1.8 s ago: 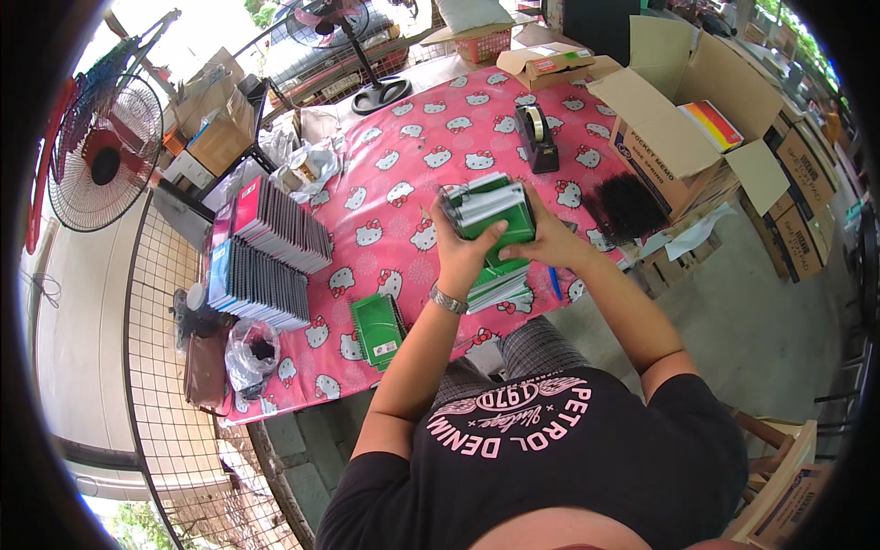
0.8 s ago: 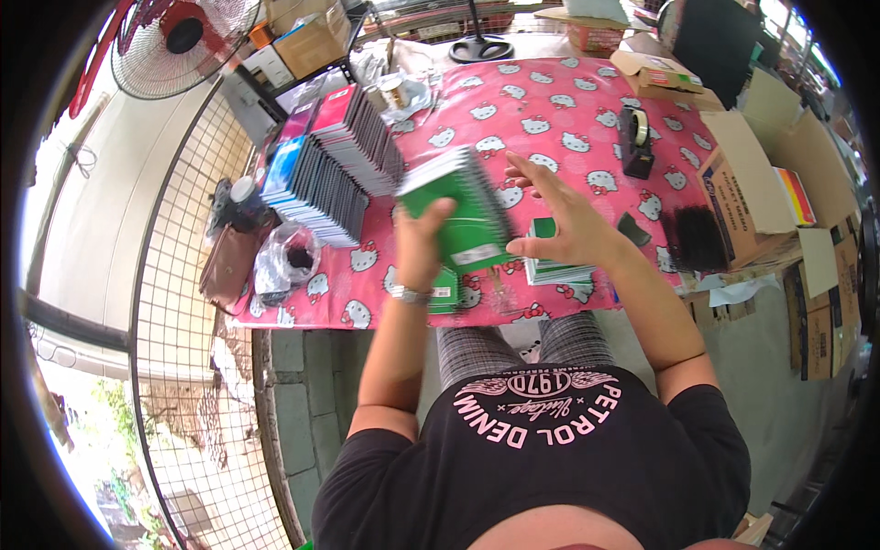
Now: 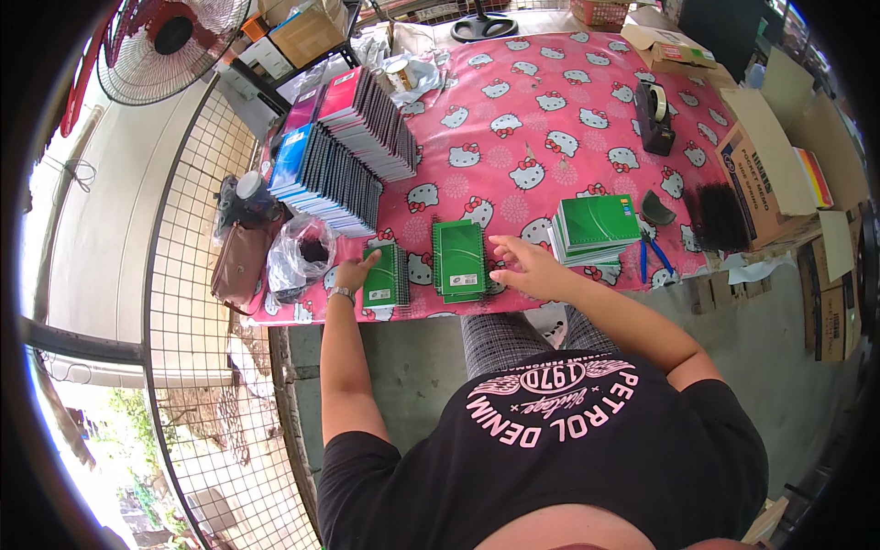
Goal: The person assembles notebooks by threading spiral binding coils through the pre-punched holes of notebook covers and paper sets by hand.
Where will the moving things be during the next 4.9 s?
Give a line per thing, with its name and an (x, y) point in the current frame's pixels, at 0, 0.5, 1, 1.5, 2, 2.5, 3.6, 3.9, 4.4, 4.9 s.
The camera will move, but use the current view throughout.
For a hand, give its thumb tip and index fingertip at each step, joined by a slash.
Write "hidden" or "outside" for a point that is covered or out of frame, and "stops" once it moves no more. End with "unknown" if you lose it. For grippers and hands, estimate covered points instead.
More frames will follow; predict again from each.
stack of green spiral notebooks: (459, 260) (474, 250) (483, 217) (653, 174) (545, 233) (470, 258) (631, 212) (631, 212) (623, 210) (633, 211)
left hand: (381, 252)/(366, 268) (456, 231)/(442, 234) (464, 215)/(446, 199) (628, 154)/(607, 130) (529, 205)/(524, 199) (456, 229)/(441, 240) (596, 225)/(625, 171) (596, 232)/(626, 189) (590, 230)/(617, 192) (598, 228)/(624, 185)
right hand: (497, 274)/(496, 236) (471, 256)/(476, 247) (464, 244)/(486, 208) (640, 169)/(640, 126) (541, 219)/(536, 207) (470, 247)/(483, 244) (592, 245)/(672, 224) (595, 242)/(674, 229) (588, 236)/(668, 224) (595, 235)/(668, 226)

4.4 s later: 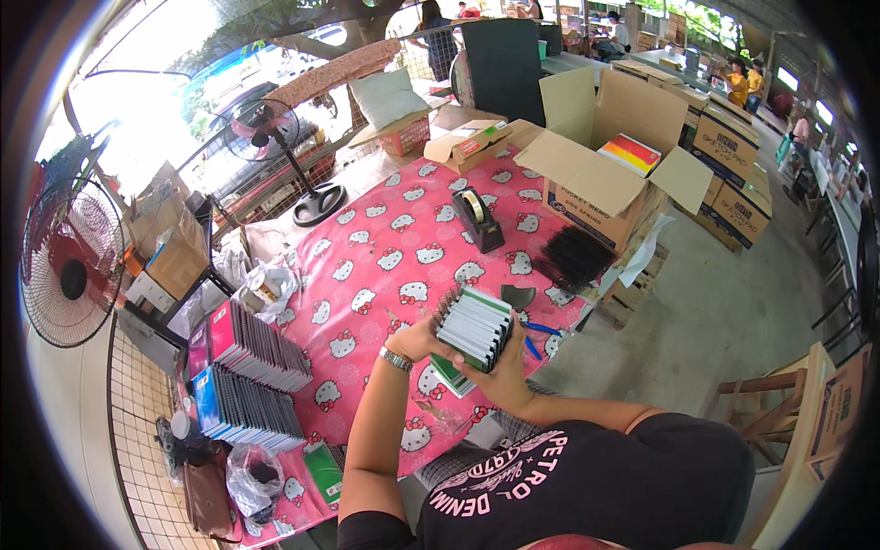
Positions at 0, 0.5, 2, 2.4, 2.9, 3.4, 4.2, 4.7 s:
stack of green spiral notebooks: (474, 327) (485, 321) (340, 432) (308, 471) (316, 469) (310, 485) (320, 472) (320, 472)
black spiral coil: hidden hidden hidden hidden hidden hidden (559, 253) (529, 251)
left hand: (460, 358)/(467, 312) (466, 352)/(470, 303) (325, 421)/(342, 416) (293, 458)/(307, 462) (301, 459)/(312, 462) (287, 473)/(290, 473) (353, 499)/(344, 506) (475, 368)/(467, 348)
right hand: (460, 364)/(517, 312) (466, 359)/(520, 311) (343, 429)/(345, 415) (305, 465)/(314, 467) (313, 454)/(333, 451) (343, 444)/(336, 431) (556, 262)/(560, 253) (532, 247)/(533, 242)

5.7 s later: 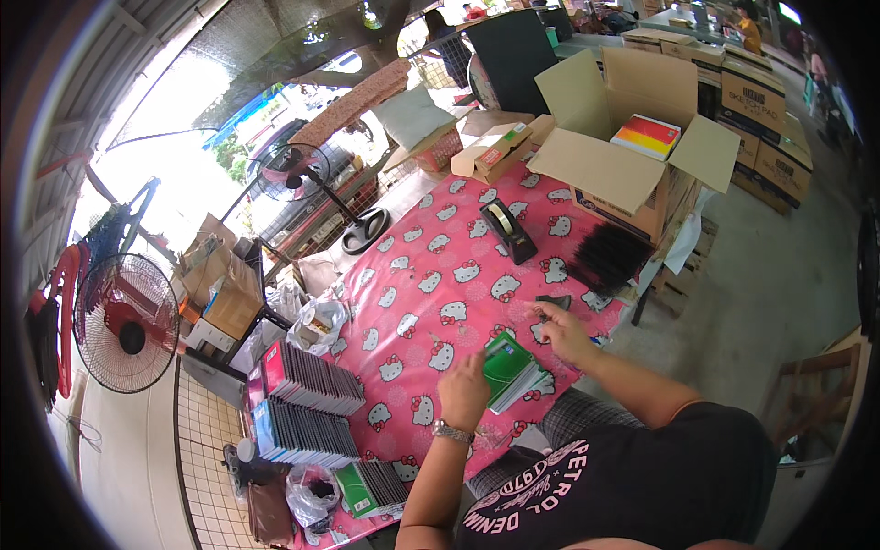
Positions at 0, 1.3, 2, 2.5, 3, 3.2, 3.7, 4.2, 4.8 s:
dark curved rubber pad: (554, 304) (554, 304) (554, 304) (554, 304) (554, 304) (543, 301) (499, 342) (499, 329) (485, 335)
black spiral coil: (529, 320) (497, 352) (504, 362) (505, 350) (502, 359) (501, 362) (495, 359) (498, 354) (493, 352)
left hand: (481, 371)/(485, 358) (497, 364)/(491, 352) (501, 366)/(498, 351) (504, 357)/(498, 347) (503, 365)/(496, 357) (502, 363)/(498, 354) (498, 366)/(484, 356) (497, 366)/(482, 355) (469, 370)/(466, 355)
right hand: (541, 328)/(528, 307) (515, 363)/(506, 342) (519, 311)/(524, 307) (520, 346)/(514, 338) (514, 349)/(505, 341) (527, 309)/(541, 290) (510, 349)/(484, 344) (509, 346)/(484, 345) (493, 348)/(467, 346)

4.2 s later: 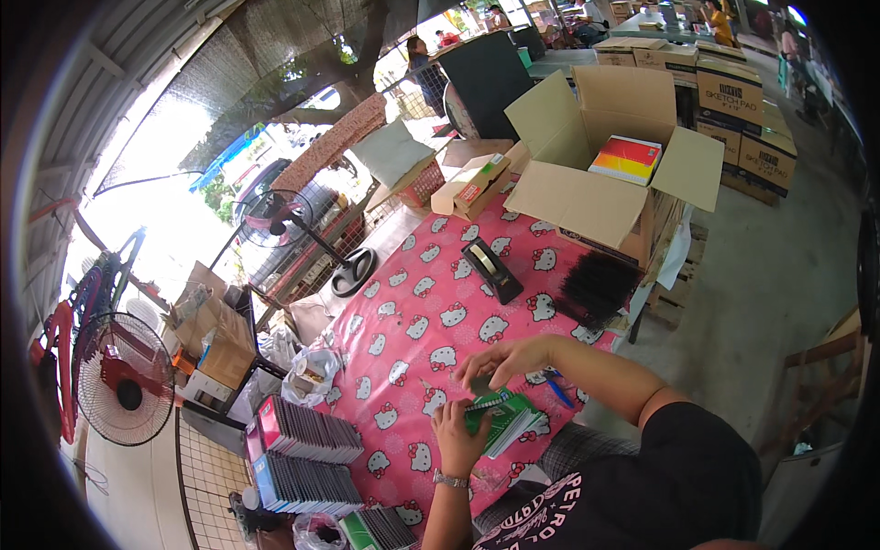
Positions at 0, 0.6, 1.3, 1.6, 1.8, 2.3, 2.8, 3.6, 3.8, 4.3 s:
green notebook: (488, 414) (483, 415) (473, 410) (477, 409) (472, 402) (461, 393) (421, 468) (421, 459) stops
blue-handled pliers: (557, 388) (557, 388) (542, 388) (537, 387) (485, 436) (467, 449) (544, 398) stops
dark curved rubber pad: (483, 384) (467, 392) (522, 351) stops
black spiral coil: (485, 404) (481, 402) (457, 385) (463, 380) (463, 378) (454, 381) hidden hidden hidden hidden
black spiral coil: hidden hidden hidden hidden hidden hidden hidden (568, 289) (519, 333) (496, 386)
left hand: (486, 414)/(470, 405) (460, 419)/(454, 405) (436, 412)/(432, 409) (453, 403)/(446, 398) (452, 404)/(446, 400) (445, 418)/(441, 408) (419, 482)/(408, 482) (468, 412)/(461, 401) (473, 411)/(464, 405) (485, 406)/(476, 399)
right hand: (494, 398)/(470, 398) (478, 402)/(454, 400) (537, 400)/(541, 367) (545, 387)/(545, 358) (503, 431)/(491, 399) (478, 435)/(465, 424) (555, 384)/(544, 374) (572, 298)/(564, 286) (534, 355)/(523, 327) (510, 393)/(500, 384)

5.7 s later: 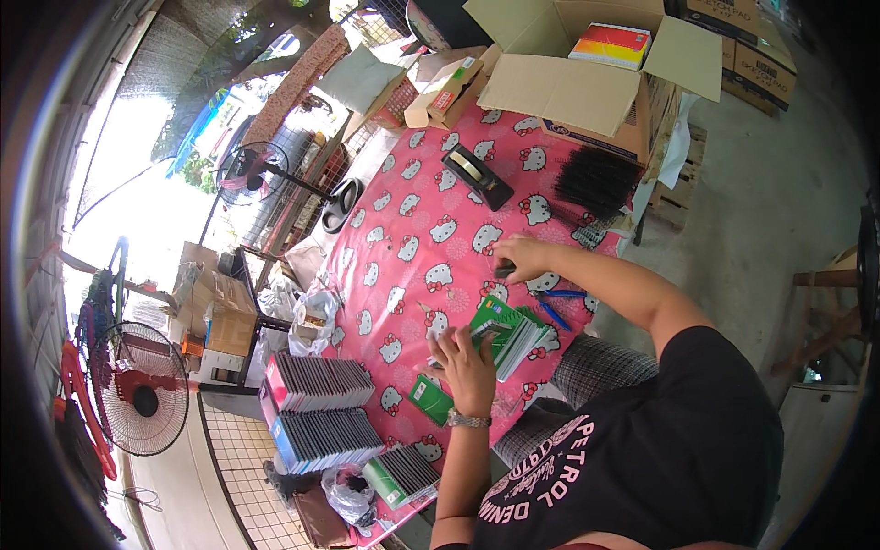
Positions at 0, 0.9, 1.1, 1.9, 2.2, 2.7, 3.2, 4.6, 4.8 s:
green notebook: (485, 330) (490, 331) (487, 329) (473, 315) (478, 312) (480, 312) (435, 336) (430, 394) (430, 394)
blue-handled pliers: (554, 304) (554, 304) (554, 304) (548, 310) (552, 308) (481, 372) (495, 352) (552, 325) (552, 325)
dark curved rubber pad: (505, 267) (484, 296) (471, 299) (518, 282) stops
black spiral coil: (481, 331) (487, 317) (484, 317) (463, 300) (468, 296) (469, 301) (434, 330) hidden hidden
left hand: (485, 334)/(467, 326) (469, 334)/(458, 326) (472, 333)/(461, 324) (449, 333)/(448, 331) (455, 329)/(446, 325) (456, 335)/(450, 328) (421, 363)/(414, 354) (473, 327)/(466, 313) (480, 318)/(469, 312)
right hand: (512, 283)/(501, 269) (495, 307)/(474, 306) (485, 300)/(462, 304) (552, 322)/(546, 285) (560, 320)/(554, 284) (507, 375)/(483, 338) (508, 356)/(496, 320) (513, 297)/(496, 289) (515, 294)/(498, 288)

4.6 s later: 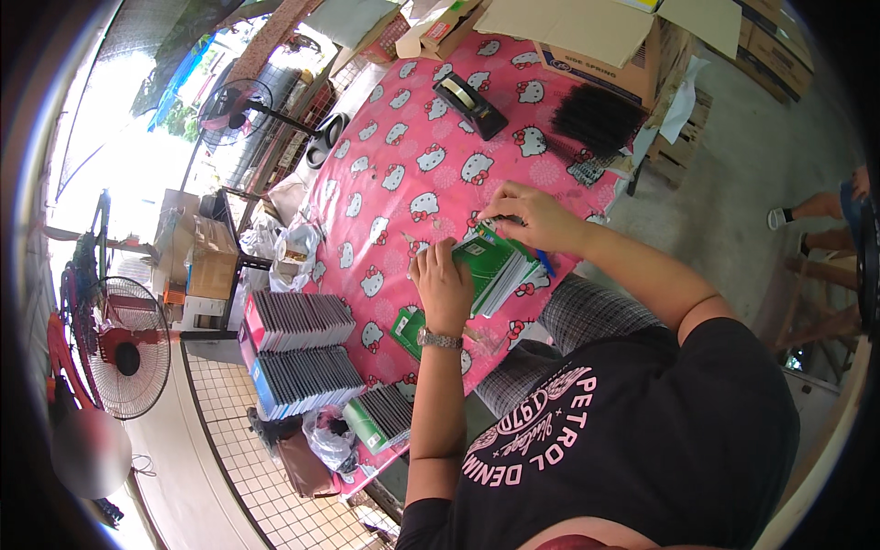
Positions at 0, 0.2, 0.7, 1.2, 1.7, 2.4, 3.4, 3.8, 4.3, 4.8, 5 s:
green notebook: (476, 256) (480, 255) (482, 254) (483, 255) (488, 261) (477, 262) (463, 229) (470, 232) (460, 238) (406, 293) (424, 336)
blue-handled pliers: (545, 261) (545, 261) (545, 261) (545, 261) (545, 261) (545, 261) (545, 249) (485, 280) (470, 296) (500, 253) (554, 238)
dark curved rubber pad: (510, 208) (510, 208) (510, 208) (508, 215) (496, 223) (472, 221) (522, 186) stops
black spiral coil: (491, 220) (491, 221) (478, 239) (478, 248) (488, 249) (472, 247) (451, 222) (460, 221) (449, 230) (387, 293) hidden
left hand: (460, 257)/(452, 242) (467, 248)/(455, 242) (470, 249)/(461, 239) (481, 247)/(474, 239) (490, 257)/(470, 246) (454, 264)/(445, 253) (442, 257)/(436, 251) (448, 261)/(438, 249) (440, 275)/(431, 259) (404, 322)/(401, 320) (427, 361)/(417, 366)
right hand: (503, 227)/(486, 218) (505, 224)/(487, 216) (511, 233)/(494, 230) (495, 217)/(489, 203) (501, 211)/(476, 216) (489, 222)/(458, 224) (554, 267)/(553, 229) (505, 293)/(486, 251) (491, 309)/(475, 272) (512, 269)/(507, 237) (554, 246)/(551, 222)

